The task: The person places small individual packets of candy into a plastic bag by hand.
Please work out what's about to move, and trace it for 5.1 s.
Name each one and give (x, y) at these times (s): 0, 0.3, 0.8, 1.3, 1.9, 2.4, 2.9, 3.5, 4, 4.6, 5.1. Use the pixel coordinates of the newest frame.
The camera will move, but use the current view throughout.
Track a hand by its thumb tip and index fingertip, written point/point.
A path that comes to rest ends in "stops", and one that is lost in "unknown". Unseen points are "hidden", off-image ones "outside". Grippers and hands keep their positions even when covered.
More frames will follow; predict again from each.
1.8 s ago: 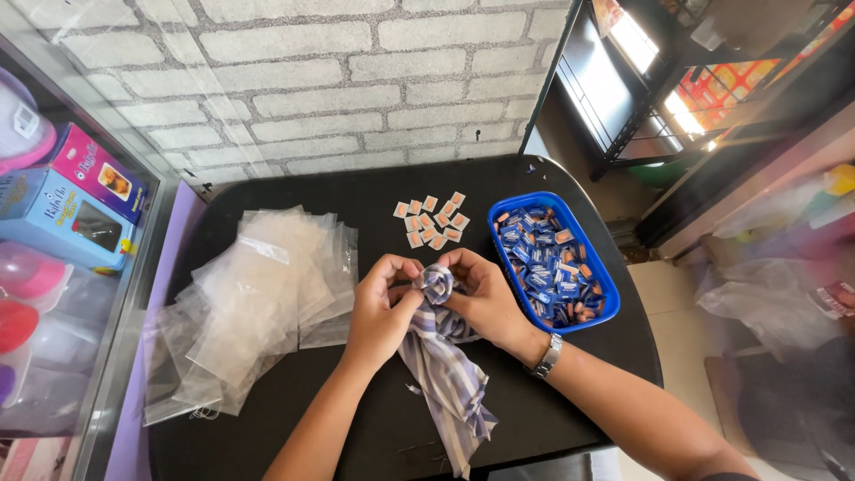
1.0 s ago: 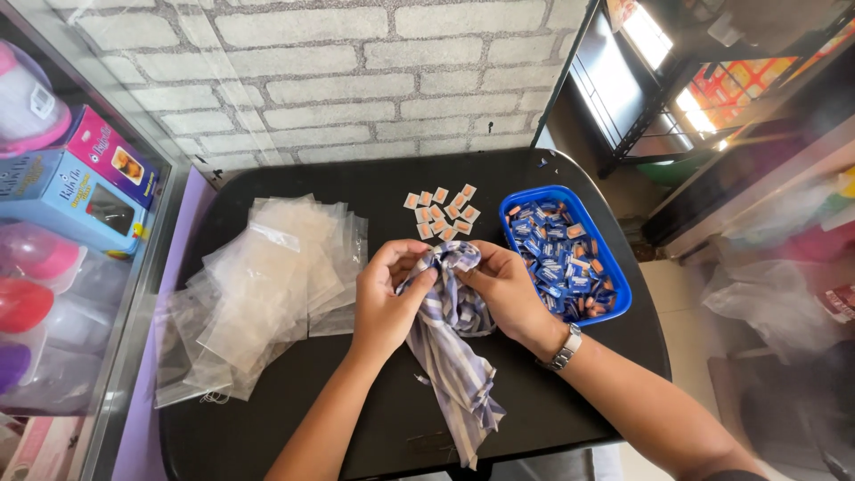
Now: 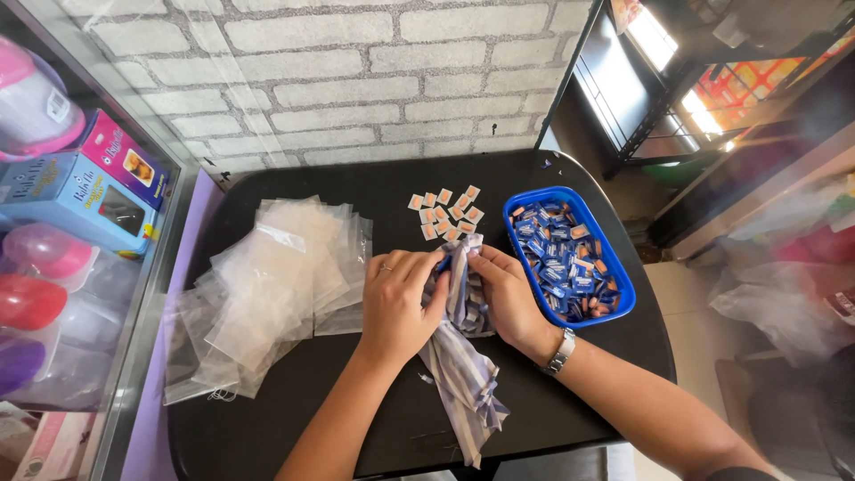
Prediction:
purple and white striped cloth: (461, 341) (459, 342) (459, 366) (453, 365) (453, 366) (452, 365) (454, 366) (460, 367) (484, 375) (475, 337) (456, 333)
small orange and blue candy packet: (441, 266) hidden hidden hidden (412, 223) (413, 223) (413, 222) stops
left hand: (444, 274)/(439, 256) (433, 265)/(435, 252) (395, 243)/(398, 232) (415, 230)/(415, 228) (411, 225)/(413, 217) (420, 220)/(420, 214) (419, 221)/(420, 214) (456, 215)/(460, 201) (518, 212)/(530, 216) (402, 235)/(400, 215) (441, 276)/(433, 248)
right hand: (472, 253)/(452, 252) (470, 258)/(447, 260) (427, 356)/(441, 347) (423, 383)/(427, 365) (423, 387)/(429, 369) (424, 383)/(424, 364) (424, 382)/(429, 366) (429, 385)/(429, 364) (440, 389)/(434, 366) (482, 266)/(465, 267) (458, 266)/(442, 263)

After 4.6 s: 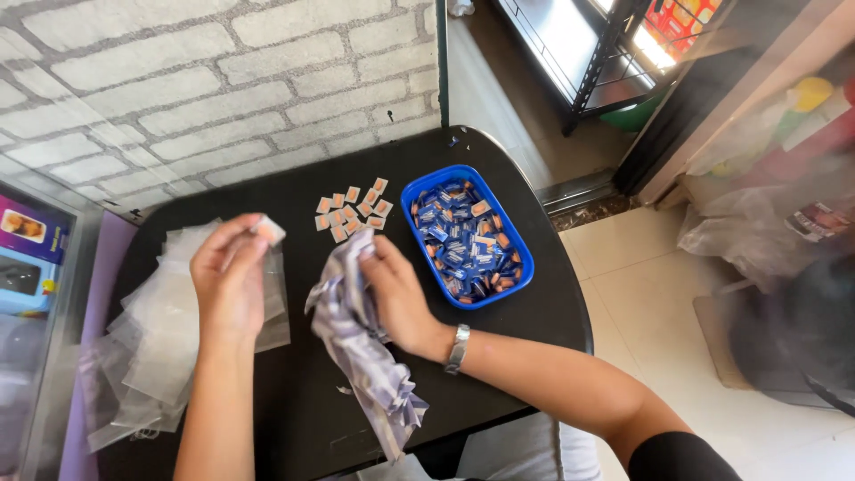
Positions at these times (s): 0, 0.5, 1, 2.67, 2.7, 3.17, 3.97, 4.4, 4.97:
purple and white striped cloth: (358, 334) (352, 331) (354, 330) (336, 317) (335, 316) (332, 321) (345, 325) stops
small orange and blue candy packet: (270, 230) hidden hidden (323, 263) (323, 262) (319, 264) (325, 261) hidden hidden
left hand: (274, 244)/(268, 224) (332, 277)/(319, 250) (338, 275)/(325, 254) unknown
right hand: (356, 263)/(342, 265) (344, 264)/(331, 263) (340, 264)/(331, 263) (329, 254)/(319, 256) (329, 253)/(319, 255) (327, 252)/(317, 256) (341, 259)/(331, 255) stops

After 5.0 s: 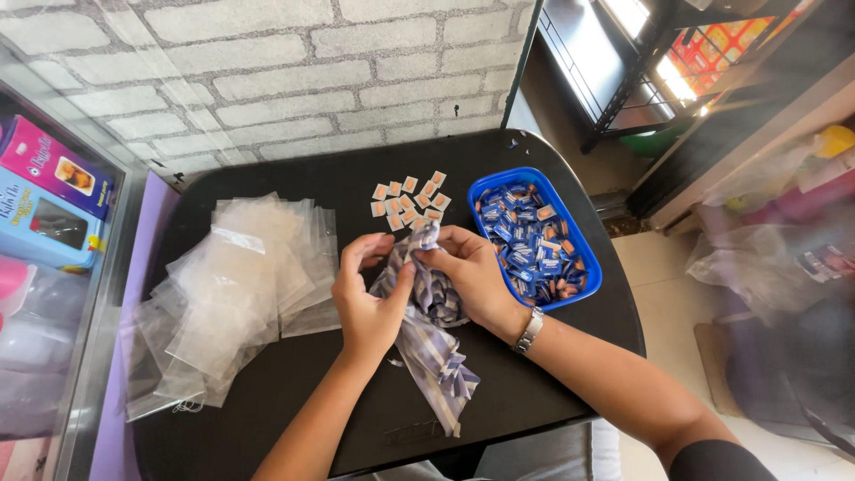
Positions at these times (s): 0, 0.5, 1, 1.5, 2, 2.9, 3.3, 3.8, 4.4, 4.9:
purple and white striped cloth: (427, 325) (424, 333) (421, 332) (430, 332) (435, 333) (428, 337) (423, 342) (420, 377) (428, 399) (429, 401)
small orange and blue candy packet: hidden hidden hidden hidden hidden hidden hidden (368, 239) (380, 224) (374, 226)
left hand: (409, 262)/(389, 242) (401, 262)/(396, 255) (394, 261)/(389, 250) (403, 268)/(404, 248) (414, 274)/(415, 258) (410, 273)/(406, 245) (407, 266)/(407, 256) (366, 238)/(360, 235) (378, 236)/(377, 225) (375, 224)/(370, 221)
right hand: (424, 251)/(416, 243) (419, 255)/(412, 244) (413, 257)/(402, 252) (421, 258)/(423, 246) (436, 244)/(422, 247) (417, 261)/(418, 238) (417, 274)/(420, 262) (410, 383)/(406, 364) (410, 408)/(415, 391) (412, 408)/(422, 392)

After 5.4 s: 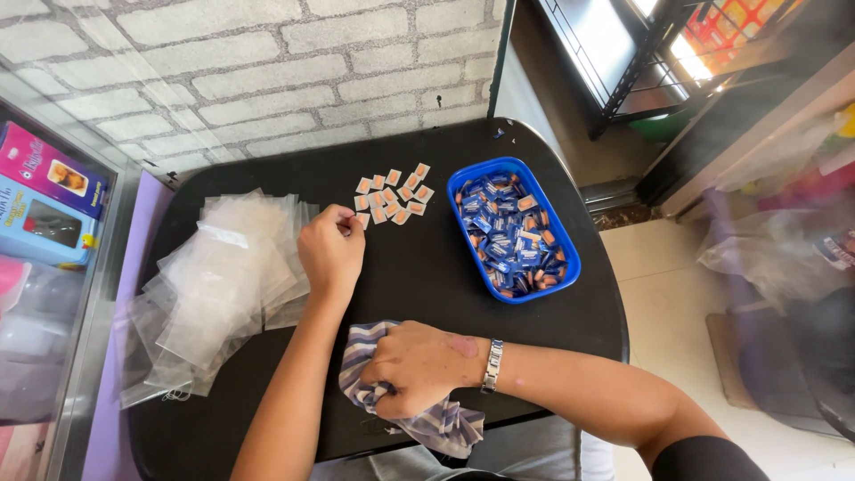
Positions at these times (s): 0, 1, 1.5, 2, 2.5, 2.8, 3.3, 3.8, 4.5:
purple and white striped cloth: (405, 391) (418, 399) (398, 322) (395, 331) (396, 328) (395, 330) (396, 330) (401, 324) (402, 325)
left hand: (356, 217)/(350, 219) (447, 199)/(448, 190) (366, 239)/(356, 222) (367, 249)/(363, 231) (374, 253)/(366, 235) (378, 256)/(374, 239) (371, 248)/(360, 233) (384, 257)/(378, 241) (373, 257)/(360, 230)
right hand: (387, 400)/(402, 384) (385, 380)/(388, 359) (391, 242)/(402, 213) (383, 257)/(386, 234) (381, 253)/(387, 231) (384, 249)/(396, 228) (380, 261)/(387, 237) (397, 237)/(394, 234) (390, 244)/(387, 238)

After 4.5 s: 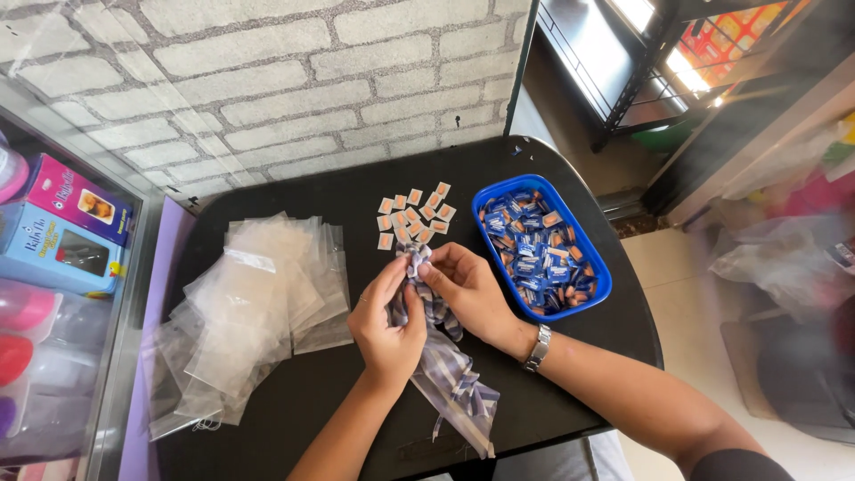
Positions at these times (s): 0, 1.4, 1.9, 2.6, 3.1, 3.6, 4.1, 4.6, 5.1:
purple and white striped cloth: (441, 353) (438, 350) (437, 351) (436, 352) (435, 352) (436, 353) (436, 347) (442, 415) (450, 416)
left hand: (410, 284)/(398, 258) (401, 276)/(377, 248) (405, 272)/(406, 265) (409, 272)/(408, 262) (409, 271)/(411, 253) (399, 271)/(405, 258) (387, 262)/(393, 259) (388, 250)/(383, 243) (400, 255)/(395, 251)
right hand: (424, 270)/(419, 264) (421, 278)/(415, 262) (417, 275)/(418, 273) (425, 269)/(425, 268) (429, 265)/(428, 265) (429, 268)/(426, 261) (439, 262)/(430, 259) (407, 407)/(418, 410) (406, 407)/(424, 408)

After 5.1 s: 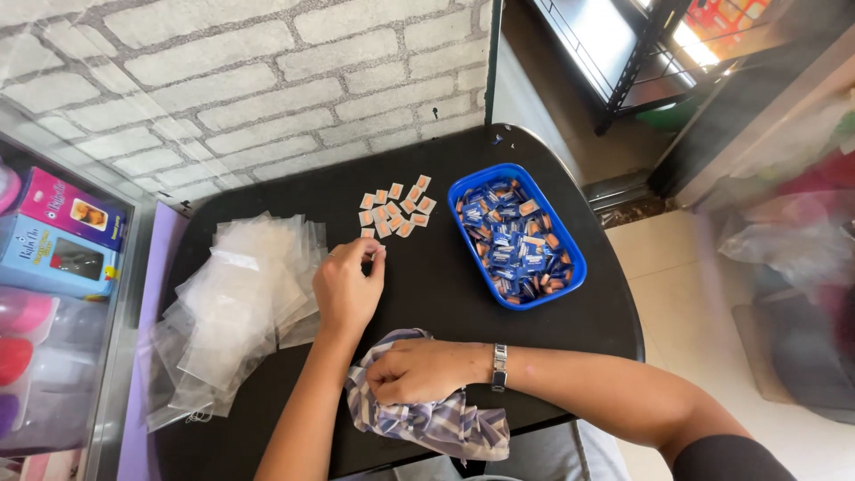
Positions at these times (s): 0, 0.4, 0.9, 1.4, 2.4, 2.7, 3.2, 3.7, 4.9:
purple and white striped cloth: (425, 405) (422, 408) (426, 406) (431, 409) (431, 326) (411, 330) (412, 333) (419, 326) (421, 327)
small orange and blue candy packet: hidden hidden hidden hidden (376, 250) (367, 269) (370, 268) (382, 262) (378, 263)
left hand: (378, 249)/(373, 246) (374, 246)/(373, 239) (373, 252)/(370, 235) (459, 232)/(463, 214) (365, 252)/(356, 242) (370, 273)/(357, 261) (371, 276)/(364, 268) (382, 275)/(363, 260) (380, 278)/(367, 260)
right hand: (381, 397)/(400, 397) (384, 400)/(401, 401) (385, 399)/(402, 402) (387, 400)/(393, 403) (449, 229)/(438, 227) (388, 292)/(380, 257) (388, 279)/(386, 255) (397, 260)/(403, 238) (393, 266)/(400, 244)

